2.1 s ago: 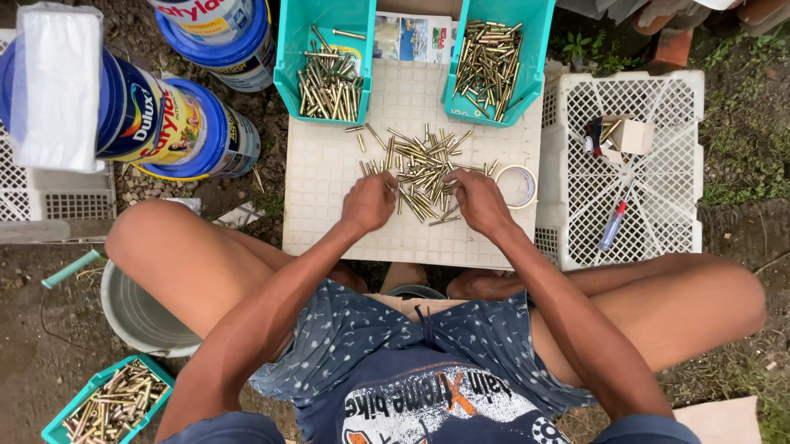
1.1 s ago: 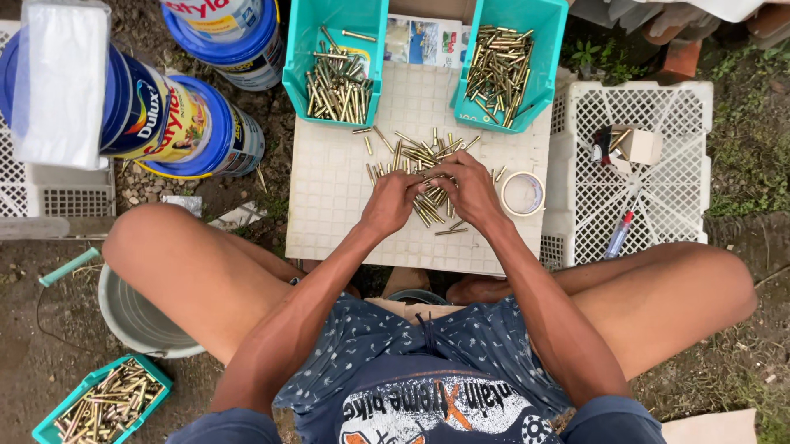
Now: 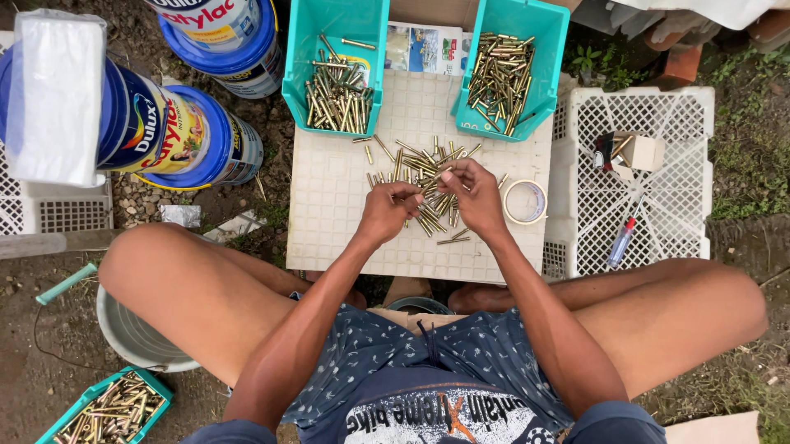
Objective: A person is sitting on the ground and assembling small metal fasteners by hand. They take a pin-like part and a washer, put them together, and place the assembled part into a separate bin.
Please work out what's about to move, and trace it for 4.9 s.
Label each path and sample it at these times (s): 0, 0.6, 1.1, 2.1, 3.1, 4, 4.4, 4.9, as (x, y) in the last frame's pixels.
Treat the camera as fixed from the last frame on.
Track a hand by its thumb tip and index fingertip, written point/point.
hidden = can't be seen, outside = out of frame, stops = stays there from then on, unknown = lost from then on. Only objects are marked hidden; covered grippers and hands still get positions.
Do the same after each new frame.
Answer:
left hand: (422, 199)/(421, 191) (427, 189)/(428, 181) (411, 179)/(413, 175) (429, 194)/(428, 184) (417, 185)/(420, 187) (420, 188)/(422, 188) (418, 189)/(418, 183) (421, 192)/(427, 184)
right hand: (444, 172)/(443, 166) (420, 195)/(422, 196) (428, 219)/(426, 206) (429, 188)/(435, 178) (434, 202)/(437, 196) (429, 205)/(436, 204) (434, 185)/(436, 186) (437, 185)/(433, 190)

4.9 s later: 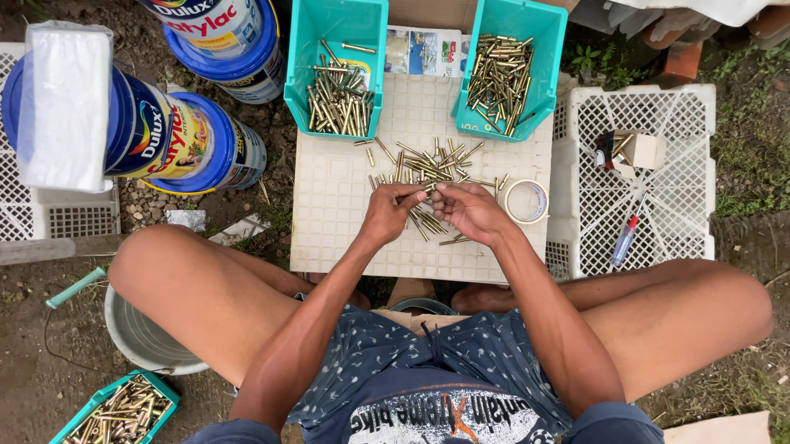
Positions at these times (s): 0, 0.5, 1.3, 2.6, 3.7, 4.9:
brass-coloured metal pin fastener: (420, 191) (416, 196) (405, 197) (371, 180) (382, 186) (411, 189)
left hand: (423, 193)/(429, 185) (422, 194)/(433, 183) (417, 191)/(422, 187) (391, 180)/(393, 173) (398, 186)/(400, 182) (415, 192)/(416, 189)
right hand: (438, 186)/(435, 191) (433, 192)/(428, 199) (422, 197)/(418, 201) (426, 196)/(418, 186) (451, 189)/(439, 189) (421, 192)/(426, 178)

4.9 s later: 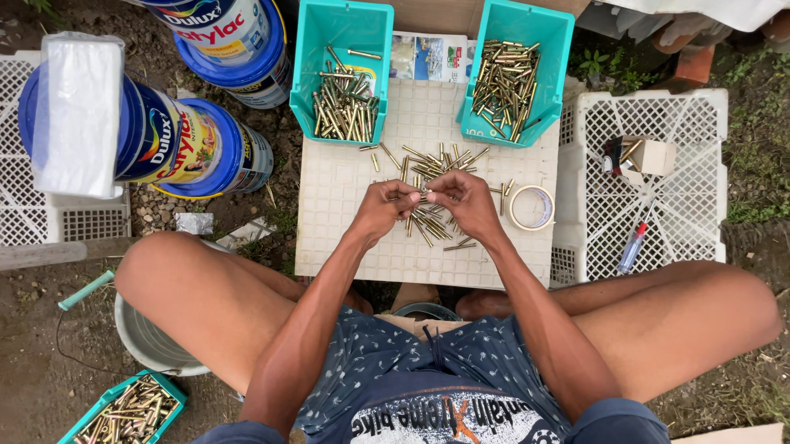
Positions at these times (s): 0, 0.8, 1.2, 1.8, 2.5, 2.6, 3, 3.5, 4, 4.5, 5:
left hand: (419, 197)/(420, 194) (415, 197)/(416, 201) (417, 199)/(418, 201) (417, 199)/(416, 202) (418, 198)/(417, 201) (415, 193)/(422, 196) (407, 185)/(410, 201) (406, 179)/(407, 203) (409, 184)/(406, 207) stops
right hand: (425, 198)/(430, 183) (421, 208)/(420, 196) (423, 205)/(422, 197) (423, 211)/(422, 197) (422, 197)/(425, 206) (426, 192)/(430, 205) (441, 180)/(443, 211) (431, 200)/(438, 195) (438, 190)/(441, 191) (439, 200)/(444, 217) (445, 186)/(441, 222)

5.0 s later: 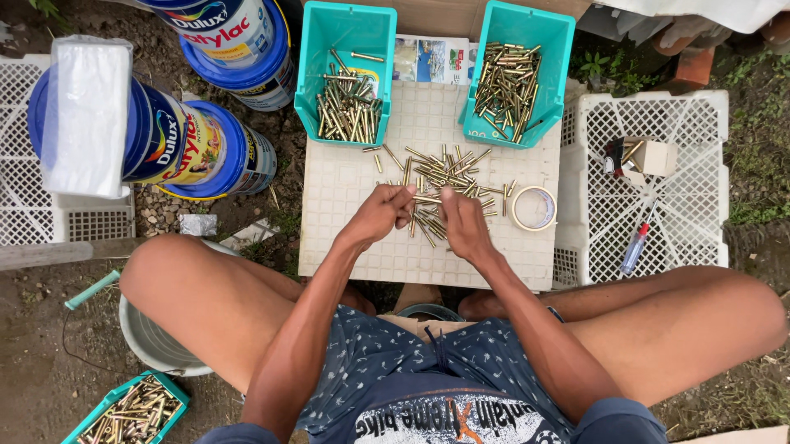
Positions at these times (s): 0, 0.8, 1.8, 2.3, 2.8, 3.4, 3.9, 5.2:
brass-coloured metal pin fastener: (426, 200) (423, 200) (428, 202) (436, 201) (429, 203) (332, 138) hidden hidden
left hand: (416, 188)/(411, 210) (414, 182)/(403, 206) (420, 186)/(410, 212) (425, 203)/(429, 205) (416, 208)/(419, 198) (334, 151)/(333, 148) (390, 186)/(389, 178) (407, 195)/(404, 176)
right hand: (449, 187)/(444, 223) (442, 207)/(448, 210) (444, 210)/(449, 210) (462, 190)/(458, 216) (440, 188)/(452, 209) (433, 193)/(431, 215) (445, 194)/(447, 201) (448, 205)/(443, 201)

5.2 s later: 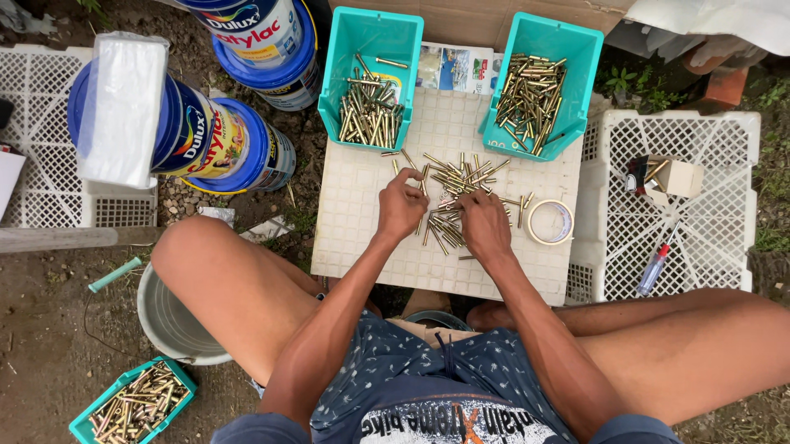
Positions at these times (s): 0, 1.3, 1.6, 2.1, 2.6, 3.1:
thin metal pin: (423, 185) (423, 184) (423, 186) (420, 186) (423, 188) (432, 206)
brass-coloured metal sleeve: hidden (455, 198) (453, 196) (429, 208) (429, 206) (440, 210)
left hand: (423, 200)/(422, 182) (434, 191)/(425, 167) (432, 192)/(425, 170) (413, 176)/(428, 178) (416, 180)/(428, 182) (434, 198)/(436, 197)
right hand: (463, 213)/(458, 209) (456, 201)/(453, 188) (457, 202)/(452, 191) (430, 221)/(429, 214) (429, 219)/(428, 213) (438, 216)/(448, 200)

